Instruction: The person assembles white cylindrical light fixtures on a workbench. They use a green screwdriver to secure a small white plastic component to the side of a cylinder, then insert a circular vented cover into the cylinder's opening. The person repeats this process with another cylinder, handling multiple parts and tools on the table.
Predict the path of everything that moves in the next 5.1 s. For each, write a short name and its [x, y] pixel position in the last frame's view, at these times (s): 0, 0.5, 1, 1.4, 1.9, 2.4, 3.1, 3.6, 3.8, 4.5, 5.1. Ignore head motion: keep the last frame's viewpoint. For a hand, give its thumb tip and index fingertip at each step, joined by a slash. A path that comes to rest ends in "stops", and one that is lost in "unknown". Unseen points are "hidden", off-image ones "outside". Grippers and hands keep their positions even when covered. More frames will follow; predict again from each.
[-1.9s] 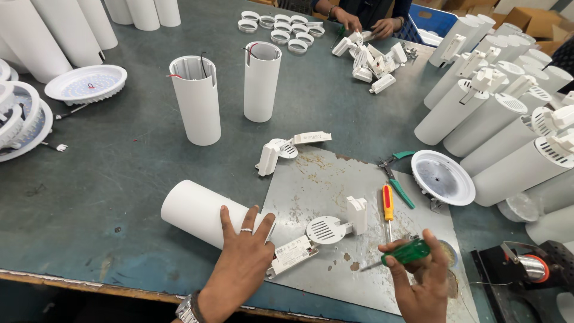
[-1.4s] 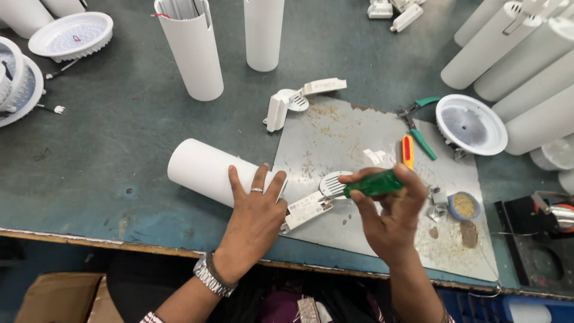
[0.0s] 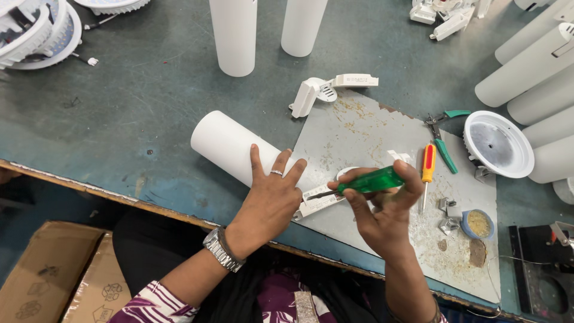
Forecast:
green screwdriver: [366, 183] [356, 191] [342, 194] [345, 191] [345, 189] [340, 196] [348, 196] [372, 185] [374, 184] [374, 187] [378, 189]
right hand: [345, 190]/[387, 164] [342, 198]/[372, 178] [331, 203]/[349, 185] [335, 198]/[356, 179] [336, 196]/[358, 176] [326, 202]/[347, 189] [330, 201]/[358, 186] [359, 188]/[391, 168] [361, 187]/[392, 168] [359, 188]/[389, 169] [363, 189]/[398, 173]

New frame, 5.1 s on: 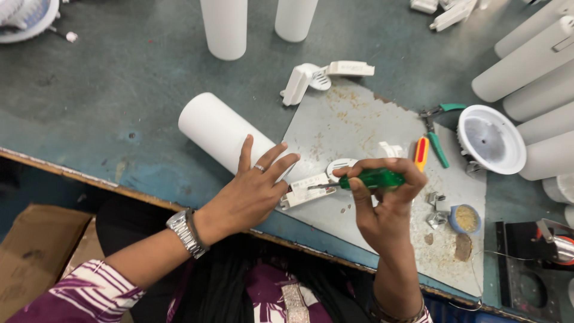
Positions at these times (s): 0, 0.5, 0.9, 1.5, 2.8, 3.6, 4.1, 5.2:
green screwdriver: [366, 180] [367, 180] [348, 180] [341, 177] [333, 174] [358, 122] [355, 127] [358, 127]
white LED driver box: [307, 190] [309, 190] [309, 190] [309, 190] [302, 195] [308, 187] [307, 187] [311, 179]
left hand: [276, 193]/[278, 192] [276, 196]/[273, 198] [283, 199]/[278, 196] [284, 198]/[280, 197] [286, 187]/[280, 187] [279, 188]/[284, 176] [275, 192]/[275, 187] [279, 180]/[290, 166]
right hand: [350, 180]/[387, 165] [353, 180]/[392, 165] [339, 186]/[374, 168] [334, 184]/[362, 165] [319, 176]/[341, 158] [350, 132]/[345, 128] [343, 141]/[329, 129] [293, 193]/[298, 166]

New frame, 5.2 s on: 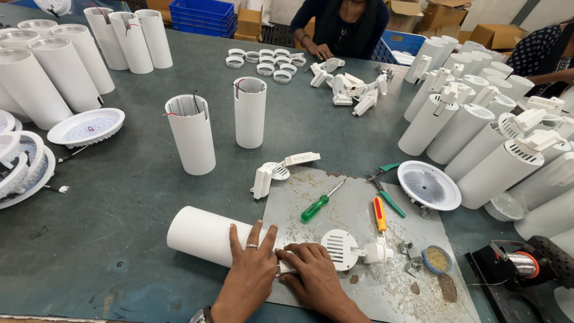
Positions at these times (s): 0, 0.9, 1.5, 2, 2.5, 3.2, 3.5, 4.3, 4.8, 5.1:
white cylinder housing: [220, 239] [222, 235] [222, 234] [216, 239] [211, 234] [210, 246] [203, 243] [207, 245] [220, 244] [224, 240]
small metal clip: [413, 253] [413, 253] [413, 253] [413, 253] [413, 253] [413, 253] [413, 253] [397, 256] [396, 251] [395, 248]
left hand: [265, 269]/[272, 253] [283, 289]/[281, 253] [277, 280]/[279, 250] [272, 285]/[274, 256] [265, 276]/[266, 254] [287, 314]/[268, 271] [290, 314]/[265, 265] [296, 314]/[266, 263] [301, 313]/[272, 274] [303, 308]/[275, 273]
right hand: [281, 279]/[279, 251] [284, 279]/[283, 250] [288, 278]/[291, 245] [288, 279]/[288, 246] [285, 278]/[283, 251] [372, 262]/[371, 243] [445, 241]/[447, 237] [404, 260]/[396, 246] [415, 255]/[420, 239] [400, 256]/[397, 241]

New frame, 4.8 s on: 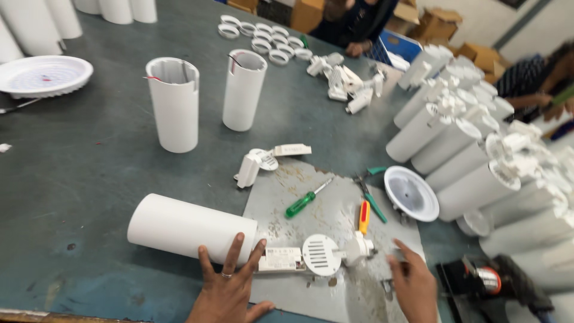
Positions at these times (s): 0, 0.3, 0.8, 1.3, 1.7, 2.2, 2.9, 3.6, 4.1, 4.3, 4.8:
white cylinder housing: [193, 230] [197, 227] [200, 225] [198, 227] [197, 226] [196, 229] [200, 224] stops
small metal clip: [374, 255] [374, 252] [292, 245] [290, 240] [294, 239] [295, 237] [277, 239] [265, 257] [265, 260] hidden hidden
left hand: [273, 310]/[246, 266] [276, 305]/[249, 266] [277, 305]/[252, 264] [277, 307]/[249, 268] [276, 307]/[244, 274] [274, 308]/[249, 267] [278, 303]/[254, 255] [278, 300]/[256, 263] stops
right hand: [389, 260]/[396, 244] [378, 261]/[376, 246] [304, 235]/[293, 230] [292, 249]/[284, 224] [302, 236]/[290, 222] [290, 247]/[290, 224] [280, 245]/[281, 229] [267, 260]/[264, 247] [269, 259]/[267, 251] [271, 260]/[268, 252] [272, 264]/[266, 254]

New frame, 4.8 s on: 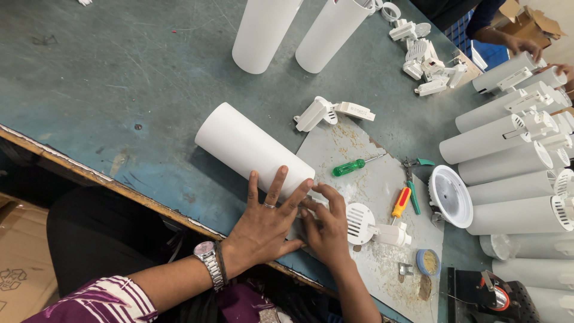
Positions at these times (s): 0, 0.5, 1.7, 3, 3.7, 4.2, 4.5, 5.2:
green screwdriver: [356, 165] [356, 165] [351, 172] [344, 196] [359, 198] [331, 206] [345, 208] [358, 182]
left hand: [304, 246]/[288, 206] [295, 246]/[298, 202] [296, 230]/[307, 192] [281, 209]/[293, 155] [280, 209]/[292, 156] [283, 209]/[292, 158] [284, 208]/[294, 156] [279, 206]/[297, 156]
right hand: [305, 212]/[303, 201] [301, 222]/[303, 203] [354, 156]/[360, 148] [385, 184]/[357, 198] [408, 200]/[369, 212] [369, 185]/[347, 206] [361, 189]/[339, 208] [358, 150]/[350, 163]

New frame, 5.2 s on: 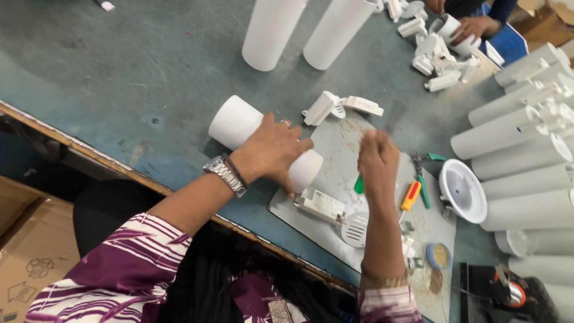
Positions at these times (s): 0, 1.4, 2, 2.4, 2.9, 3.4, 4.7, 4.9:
green screwdriver: [366, 175] [345, 168] stops
white cylinder housing: [265, 144] [248, 149] [243, 154] [245, 154] [247, 154] [246, 154] [273, 102] [273, 102]
round vented cover with track adapter: [358, 230] [362, 227] [367, 239] [365, 238] [363, 239] [358, 238] [340, 205] [340, 205]
left hand: [288, 198]/[305, 149] [273, 193]/[300, 145] [279, 190]/[290, 161] [280, 192]/[292, 161] [281, 191]/[293, 160] [279, 192]/[291, 161] [269, 200]/[277, 178] [293, 205]/[301, 187]
right hand: [366, 143]/[358, 157] [314, 222]/[325, 207] [335, 244]/[383, 221] [337, 245]/[383, 224] [336, 245]/[381, 223] [332, 245]/[374, 222] outside outside

